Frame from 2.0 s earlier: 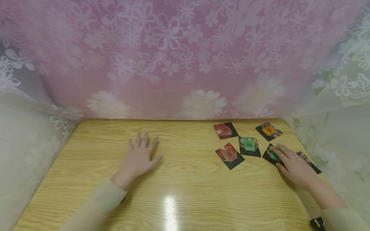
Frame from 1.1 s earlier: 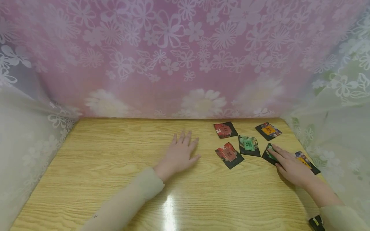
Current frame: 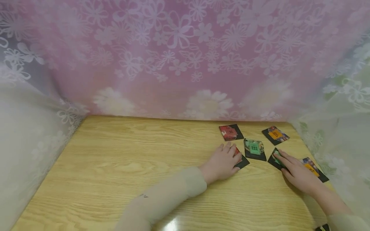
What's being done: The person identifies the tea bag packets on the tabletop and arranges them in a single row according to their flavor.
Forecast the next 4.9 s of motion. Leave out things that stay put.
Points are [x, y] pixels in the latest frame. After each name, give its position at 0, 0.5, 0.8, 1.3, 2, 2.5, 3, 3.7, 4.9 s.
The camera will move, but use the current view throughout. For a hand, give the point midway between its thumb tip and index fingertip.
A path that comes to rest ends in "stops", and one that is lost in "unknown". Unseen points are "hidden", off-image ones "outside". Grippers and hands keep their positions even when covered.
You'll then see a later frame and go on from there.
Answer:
red tea bag packet: [235, 158] [235, 158] [230, 159] [215, 159] [190, 156] [170, 150] [156, 144] [154, 143] [136, 140]
left hand: [244, 161] [241, 162] [236, 163] [221, 162] [194, 158] [174, 151] [157, 146] [160, 144] [141, 141]

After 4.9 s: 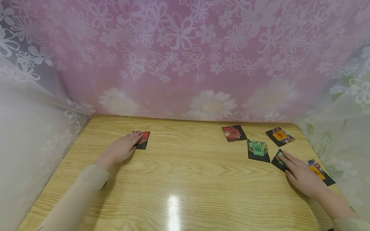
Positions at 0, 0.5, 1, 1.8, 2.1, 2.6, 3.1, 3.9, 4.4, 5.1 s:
red tea bag packet: [234, 133] [234, 133] [234, 133] [234, 133] [234, 133] [234, 133] [234, 133] [235, 133] [227, 137] [216, 144]
left hand: [144, 140] [145, 140] [143, 139] [162, 138] [176, 137] [197, 136] [218, 138] [239, 137] unknown

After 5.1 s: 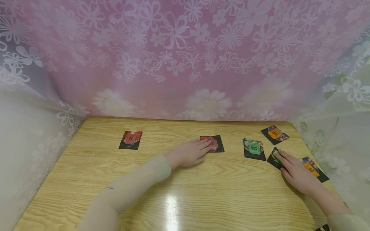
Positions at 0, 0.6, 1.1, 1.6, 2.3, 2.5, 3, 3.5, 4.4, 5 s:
red tea bag packet: [212, 144] [192, 147] [176, 146] [173, 145] [178, 141] [179, 141] [180, 142] [175, 145] [172, 143] [160, 143]
left hand: [213, 152] [193, 156] [177, 156] [174, 147] [184, 142] [186, 142] [186, 144] [180, 143] [180, 145] [168, 144]

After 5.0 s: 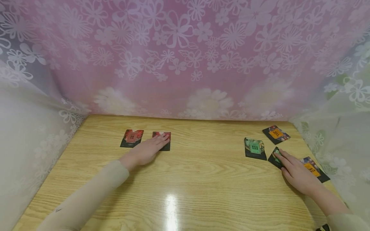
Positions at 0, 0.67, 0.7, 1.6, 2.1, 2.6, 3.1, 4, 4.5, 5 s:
green tea bag packet: [255, 149] [255, 149] [255, 149] [255, 149] [255, 149] [255, 149] [255, 149] [253, 148] [242, 147] [226, 147]
left hand: [169, 143] [166, 142] [165, 142] [168, 141] [194, 141] [228, 146] [249, 146] [253, 152] [243, 150] [226, 149]

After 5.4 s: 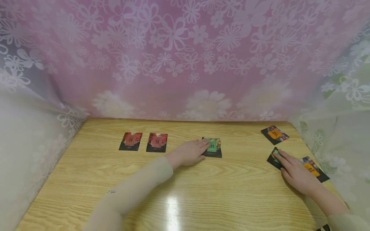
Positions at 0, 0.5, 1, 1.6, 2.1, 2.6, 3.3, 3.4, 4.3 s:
green tea bag packet: [212, 147] [197, 145] [188, 144] [187, 144] [185, 144] stops
green tea bag packet: [279, 160] [279, 160] [279, 160] [279, 160] [279, 160] [277, 160] [250, 153] [245, 152] [217, 146]
left hand: [212, 150] [198, 149] [189, 148] [196, 146] stops
right hand: [279, 159] [278, 159] [279, 159] [278, 159] [278, 159] [275, 159] [249, 154] [244, 153] [216, 148]

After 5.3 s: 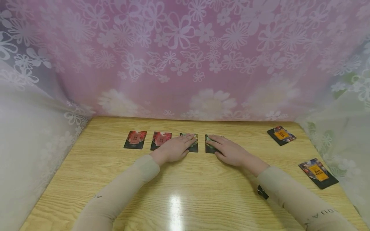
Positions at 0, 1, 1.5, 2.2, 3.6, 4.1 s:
orange tea bag packet: [282, 135] [282, 135] [282, 135] [282, 135] [262, 136] [245, 142]
right hand: [214, 146] [216, 144] [238, 140] [274, 135] [259, 138] [243, 145]

